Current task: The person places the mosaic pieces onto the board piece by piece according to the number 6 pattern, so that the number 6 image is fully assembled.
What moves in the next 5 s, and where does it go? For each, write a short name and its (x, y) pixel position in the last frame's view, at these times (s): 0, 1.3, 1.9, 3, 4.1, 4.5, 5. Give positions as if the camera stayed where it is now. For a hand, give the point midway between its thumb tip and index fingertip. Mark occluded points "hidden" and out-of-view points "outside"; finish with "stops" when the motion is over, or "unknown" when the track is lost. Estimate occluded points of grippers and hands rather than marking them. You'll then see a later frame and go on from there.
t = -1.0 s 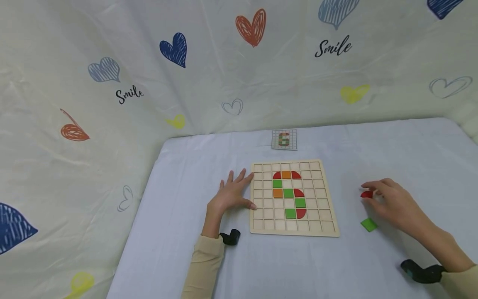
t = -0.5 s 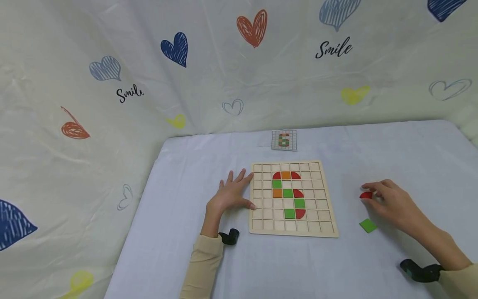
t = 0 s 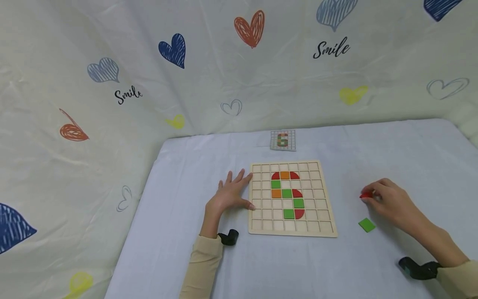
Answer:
red quarter-circle mosaic tile: (366, 195) (370, 197) (361, 194) (324, 194) (290, 209) (280, 212) (277, 212)
right hand: (372, 200) (373, 200) (365, 198) (329, 196) (293, 208) (284, 210) (280, 213)

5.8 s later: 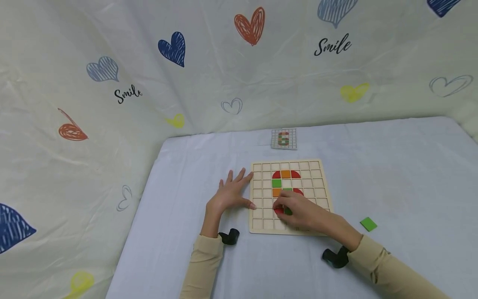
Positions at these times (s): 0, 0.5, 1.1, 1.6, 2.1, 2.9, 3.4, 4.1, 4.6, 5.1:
green square mosaic tile: (368, 224) (368, 224) (368, 224) (368, 224) (368, 224) (369, 224) (364, 221) (362, 220) (343, 212) (322, 206)
right hand: (283, 215) (293, 213) (320, 213) (347, 214) (365, 216) (374, 228) (366, 224) (364, 222) (352, 214) (330, 209)

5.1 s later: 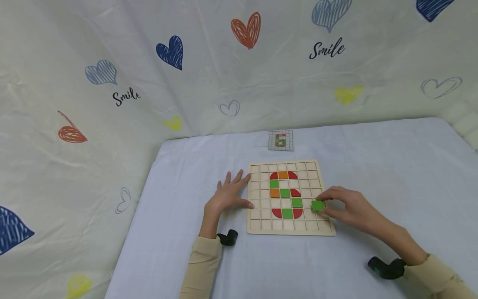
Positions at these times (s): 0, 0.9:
green square mosaic tile: (318, 205) (288, 202)
right hand: (326, 208) (297, 204)

